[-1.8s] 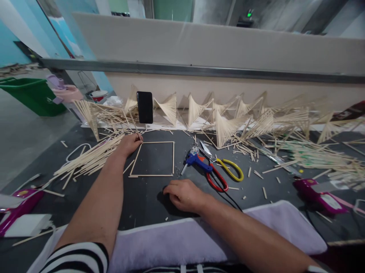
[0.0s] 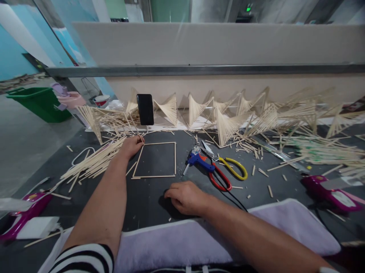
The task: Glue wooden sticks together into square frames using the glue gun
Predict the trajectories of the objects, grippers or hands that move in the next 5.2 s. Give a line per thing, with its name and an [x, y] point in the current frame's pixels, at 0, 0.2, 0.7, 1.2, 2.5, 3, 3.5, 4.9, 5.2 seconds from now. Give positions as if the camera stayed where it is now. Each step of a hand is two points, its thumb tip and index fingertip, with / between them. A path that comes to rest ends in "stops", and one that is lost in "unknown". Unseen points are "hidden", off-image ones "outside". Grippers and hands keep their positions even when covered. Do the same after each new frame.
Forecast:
left hand: [143, 143]/[144, 143] [143, 144]/[144, 143] [143, 144]/[144, 143] [141, 145]/[144, 141] [153, 172]/[160, 170] [131, 148]/[133, 146] [141, 143]/[144, 143] [135, 142]/[137, 142] [120, 139]/[118, 134]
right hand: [174, 199]/[165, 199] [174, 199]/[165, 199] [174, 199]/[165, 199] [174, 199]/[165, 199] [175, 194]/[168, 194] [173, 194]/[164, 194] [155, 156]/[149, 146] [152, 152]/[146, 145] [156, 150]/[146, 138]

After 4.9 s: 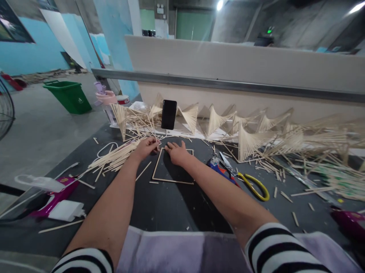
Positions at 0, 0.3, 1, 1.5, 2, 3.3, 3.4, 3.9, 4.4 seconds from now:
lavender towel: [191, 253] [191, 253] [191, 253] [191, 253] [191, 253] [189, 248] [186, 235] [185, 233] [184, 241]
left hand: [158, 143]/[159, 143] [144, 138]/[142, 133] [180, 185]/[181, 184] [163, 177]/[168, 168] [152, 178]/[153, 178] [177, 232]/[181, 214] [166, 235]/[169, 216] [159, 198]/[158, 200] [159, 179]/[158, 180]
right hand: [171, 155]/[165, 147] [175, 154]/[166, 140] [216, 167]/[207, 164] [199, 171]/[193, 168] [204, 178]/[194, 169] [229, 252]/[224, 247] [227, 247]/[224, 245] [210, 197]/[206, 197] [208, 188]/[209, 189]

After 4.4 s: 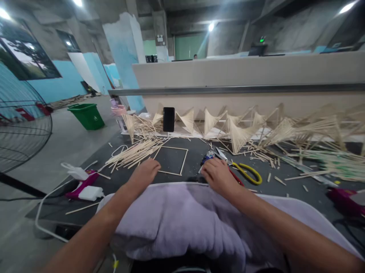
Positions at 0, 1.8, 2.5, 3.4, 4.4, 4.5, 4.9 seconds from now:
lavender towel: [185, 220] [209, 198] [209, 198] [190, 216] [182, 214] stops
right hand: [202, 171]/[204, 173] [178, 220]/[171, 217] [188, 204]/[183, 187] [204, 218]/[195, 197] unknown

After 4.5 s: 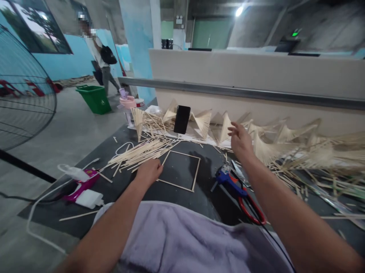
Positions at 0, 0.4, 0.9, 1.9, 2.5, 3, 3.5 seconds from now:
short wooden stick piece: hidden hidden hidden [147, 181] [194, 190] stops
blue glue gun: [229, 180] [229, 180] [229, 180] [229, 180] [229, 180] [229, 180] [224, 174]
left hand: [162, 166]/[158, 169] [163, 166]/[157, 170] [162, 167]/[157, 171] [145, 180]/[145, 180] [189, 190]/[191, 191] [186, 189]/[193, 192] [185, 189]/[194, 192]
right hand: [238, 127]/[234, 116] [206, 153]/[201, 150] [201, 157]/[196, 155] [200, 158]/[198, 157] [198, 183]/[193, 182] [224, 173]/[218, 169] [230, 182]/[230, 174]

